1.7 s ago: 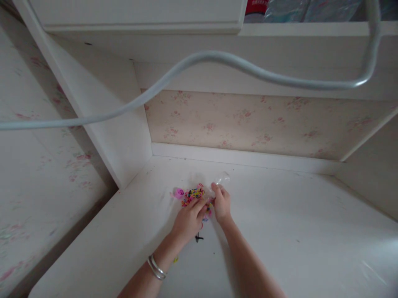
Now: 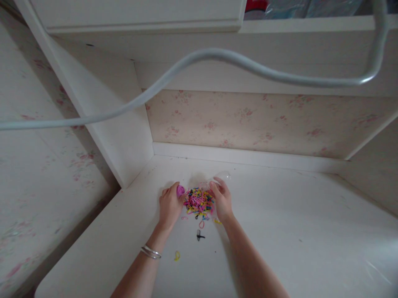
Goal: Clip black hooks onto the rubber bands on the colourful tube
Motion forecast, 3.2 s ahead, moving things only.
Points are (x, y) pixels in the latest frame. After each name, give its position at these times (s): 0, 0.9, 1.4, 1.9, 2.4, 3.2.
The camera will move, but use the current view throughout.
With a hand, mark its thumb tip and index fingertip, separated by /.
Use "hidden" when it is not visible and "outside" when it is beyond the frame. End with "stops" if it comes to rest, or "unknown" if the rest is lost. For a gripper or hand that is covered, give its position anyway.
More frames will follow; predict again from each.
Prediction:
clear plastic tube: (218, 181) (215, 183) (211, 184) (208, 185) (208, 193) (201, 212)
pink tube cap: (180, 190) (188, 188) (189, 192) (189, 196) (189, 198) (185, 193)
left hand: (183, 194)/(180, 184) (192, 192)/(187, 183) (196, 195)/(193, 184) (199, 197)/(195, 187) (202, 202)/(198, 189) (188, 196)/(190, 181)
right hand: (212, 183)/(213, 178) (208, 185)/(209, 181) (204, 189)/(205, 184) (206, 187)/(216, 173) (216, 181)/(214, 189) (211, 206)/(206, 224)

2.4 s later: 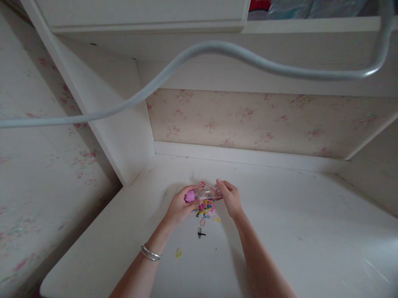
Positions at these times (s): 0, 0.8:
clear plastic tube: (208, 192) (202, 210)
left hand: (202, 201)/(199, 188) (190, 195)/(191, 180)
right hand: (217, 180)/(215, 188) (212, 204)/(206, 222)

